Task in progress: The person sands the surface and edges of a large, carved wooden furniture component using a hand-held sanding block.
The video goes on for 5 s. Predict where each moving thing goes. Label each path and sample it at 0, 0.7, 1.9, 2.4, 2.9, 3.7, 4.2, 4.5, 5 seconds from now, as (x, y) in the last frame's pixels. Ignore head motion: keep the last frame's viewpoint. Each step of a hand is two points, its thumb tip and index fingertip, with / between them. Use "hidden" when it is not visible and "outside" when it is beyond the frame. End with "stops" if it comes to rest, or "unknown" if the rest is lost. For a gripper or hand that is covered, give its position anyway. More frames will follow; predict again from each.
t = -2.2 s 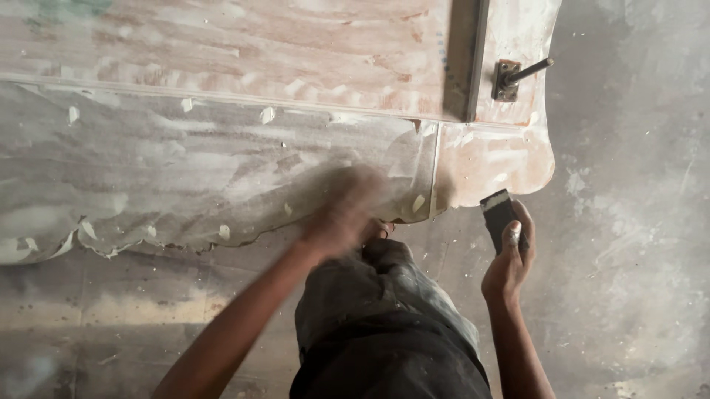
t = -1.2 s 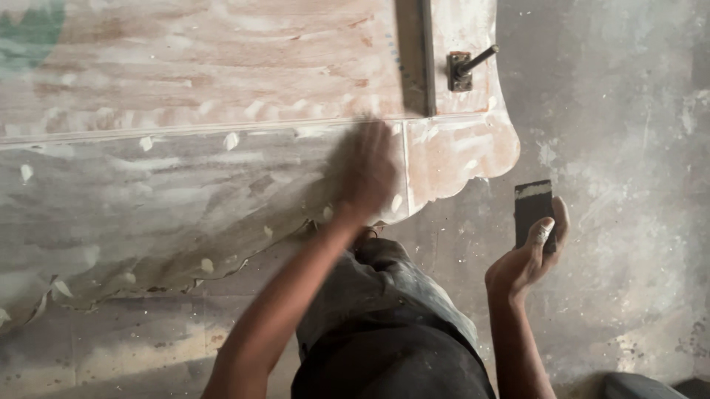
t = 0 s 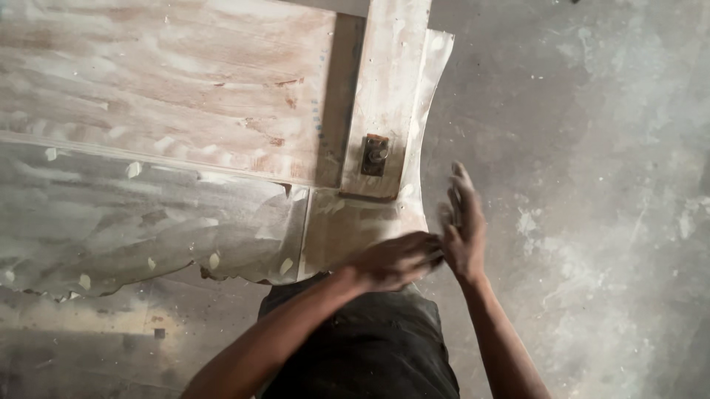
dark sanding block: (436, 250) (421, 171) (440, 84) (430, 139) (422, 169) (440, 55) (438, 131) (432, 131) (436, 74)
left hand: (429, 273)/(444, 253) (354, 77)/(352, 54) (346, 91)/(353, 61) (348, 87)/(353, 60) (350, 97)/(353, 69) (347, 85)/(355, 60) (349, 86)/(357, 65) (339, 92)/(349, 66) (341, 88)/(355, 67)
right hand: (447, 204)/(453, 176) (425, 160)/(440, 149) (425, 78)/(425, 49) (413, 150)/(417, 124) (408, 179)/(413, 153) (426, 53)/(430, 22) (418, 137)/(425, 102) (420, 134)/(422, 99) (421, 67)/(426, 34)

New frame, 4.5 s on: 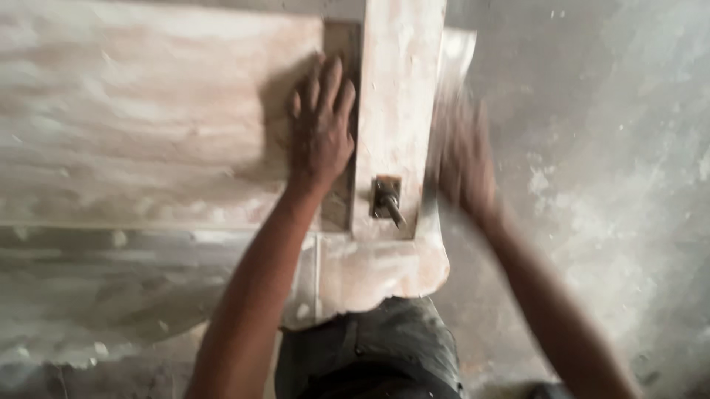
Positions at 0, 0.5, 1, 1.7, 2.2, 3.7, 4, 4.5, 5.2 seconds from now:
dark sanding block: (447, 150) (452, 88) (462, 62) (444, 149) (440, 168) (459, 68) (434, 232) (445, 188) (432, 247)
right hand: (433, 152)/(434, 112) (434, 81)/(438, 34) (457, 52)/(468, 6) (434, 168)/(440, 120) (422, 196)/(424, 158) (447, 59)/(451, 31) (417, 238)/(423, 201) (421, 196)/(430, 151) (425, 238)/(426, 203)

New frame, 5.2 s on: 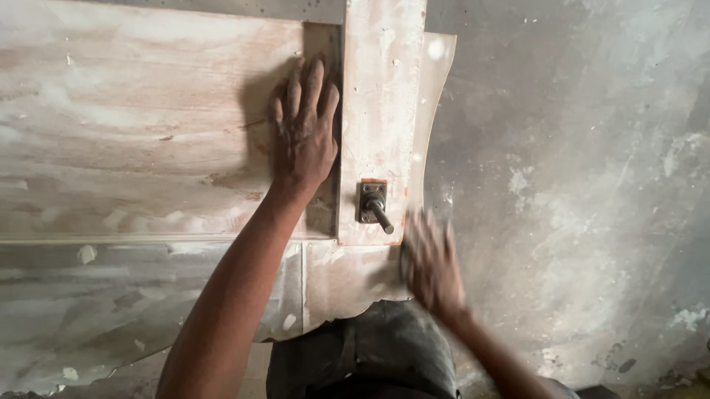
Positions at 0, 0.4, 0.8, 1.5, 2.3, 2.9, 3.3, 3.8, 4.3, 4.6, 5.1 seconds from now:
dark sanding block: (416, 253) (441, 65) (438, 102) (425, 186) (438, 91) (435, 116) (414, 249) (416, 264) (428, 244) (417, 208) (415, 218)
right hand: (409, 244)/(409, 208) (425, 68)/(431, 26) (426, 92)/(431, 46) (410, 171)/(417, 130) (419, 103)/(425, 61) (416, 119)/(422, 85) (397, 258)/(400, 222) (403, 270)/(409, 240) (429, 234)/(441, 236) (410, 195)/(430, 203) (412, 203)/(438, 186)

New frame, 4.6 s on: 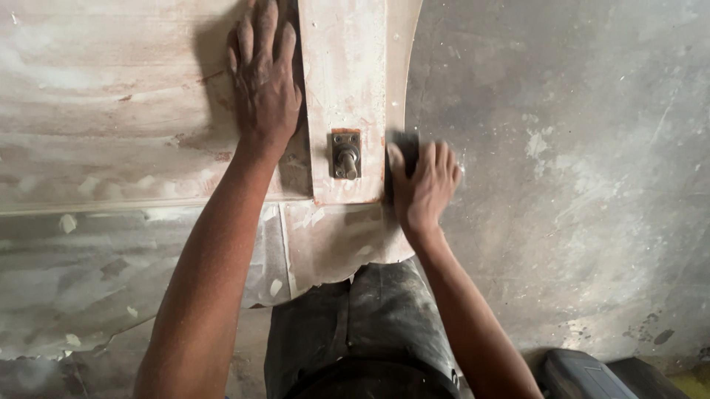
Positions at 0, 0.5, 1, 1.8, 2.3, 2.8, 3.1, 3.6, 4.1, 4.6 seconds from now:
dark sanding block: (403, 164) (403, 176) (402, 169) (409, 146) (415, 122) (415, 112) (405, 223) (402, 222) (406, 212) (406, 201)
right hand: (393, 149)/(417, 158) (398, 160)/(426, 139) (395, 157)/(424, 138) (403, 139)/(434, 129) (414, 121)/(435, 110) (414, 123)/(439, 107) (403, 194)/(426, 186) (398, 195)/(422, 183) (405, 182)/(429, 171) (407, 170)/(424, 161)

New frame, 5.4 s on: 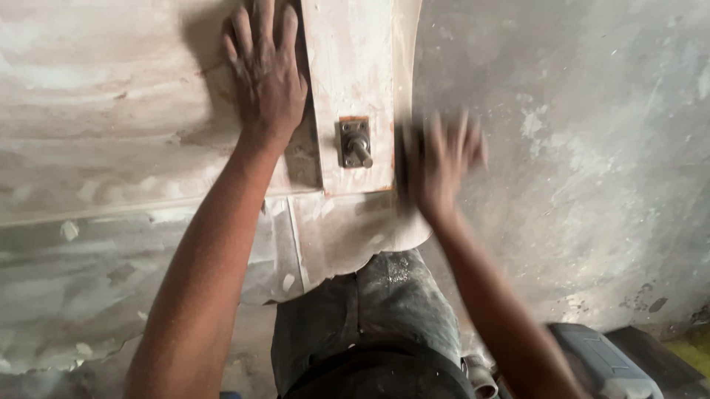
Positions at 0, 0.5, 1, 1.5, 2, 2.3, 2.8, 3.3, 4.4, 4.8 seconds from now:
dark sanding block: (412, 158) (461, 170) (469, 192) (399, 144) (397, 132) (387, 51) (387, 102) (392, 88) outside outside
left hand: (281, 64)/(283, 11) (280, 63)/(283, 16) (277, 59)/(281, 13) (270, 58)/(278, 15) (274, 53)/(277, 15) (272, 44)/(279, 5) (266, 58)/(273, 13) outside outside outside
right hand: (410, 129)/(432, 114) (470, 180)/(498, 157) (470, 198)/(475, 197) (402, 177)/(401, 137) (398, 176)/(399, 108) (394, 80)/(389, 25) (391, 100)/(379, 58) (395, 105)/(386, 63) outside outside

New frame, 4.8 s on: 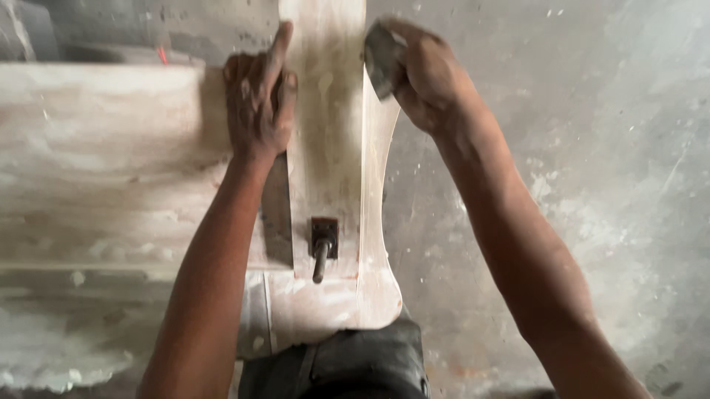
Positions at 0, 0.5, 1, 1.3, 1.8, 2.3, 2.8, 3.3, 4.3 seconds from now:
dark sanding block: (383, 60) (379, 48) (379, 47) (388, 37) (382, 47) (378, 49) (430, 41) (362, 28) (367, 36)
right hand: (400, 63)/(380, 28) (377, 44)/(349, 37) (374, 18)/(363, 23) (376, 20)/(359, 22) (386, 16)/(377, 15) (376, 3)/(365, 17) (449, 54)/(428, 15) (348, 80)/(367, 25) (366, 77)/(368, 27)

